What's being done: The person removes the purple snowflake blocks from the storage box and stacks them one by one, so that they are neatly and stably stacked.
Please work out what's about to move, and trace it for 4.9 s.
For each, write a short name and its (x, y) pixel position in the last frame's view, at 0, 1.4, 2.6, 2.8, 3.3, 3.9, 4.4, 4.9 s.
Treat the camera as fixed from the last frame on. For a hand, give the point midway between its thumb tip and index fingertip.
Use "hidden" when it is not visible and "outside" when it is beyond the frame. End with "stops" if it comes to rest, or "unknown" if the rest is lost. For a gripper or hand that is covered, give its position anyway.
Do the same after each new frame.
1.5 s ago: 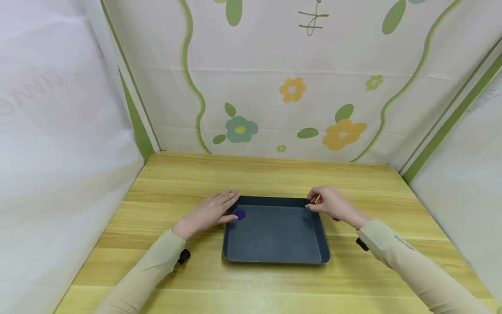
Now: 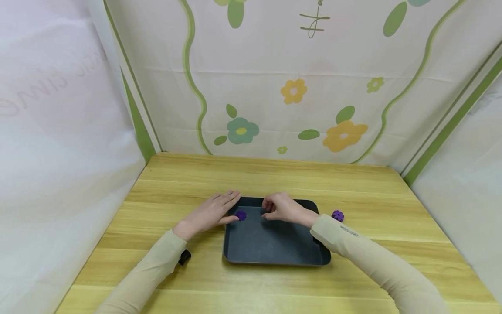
purple snowflake block: (241, 215) (241, 215) (242, 217) (242, 218) (245, 217) (258, 213) (272, 211) (292, 205)
right hand: (263, 215) (241, 218) (241, 220) (242, 220) (246, 219) (259, 216) (274, 214) (294, 209)

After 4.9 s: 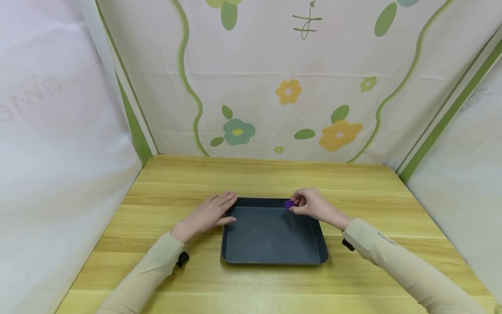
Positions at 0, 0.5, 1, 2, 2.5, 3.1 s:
purple snowflake block: (289, 204) (305, 204) (324, 205) (334, 211) (334, 212) hidden
right hand: (291, 208) (308, 206) (328, 209) (338, 216) (338, 216) unknown

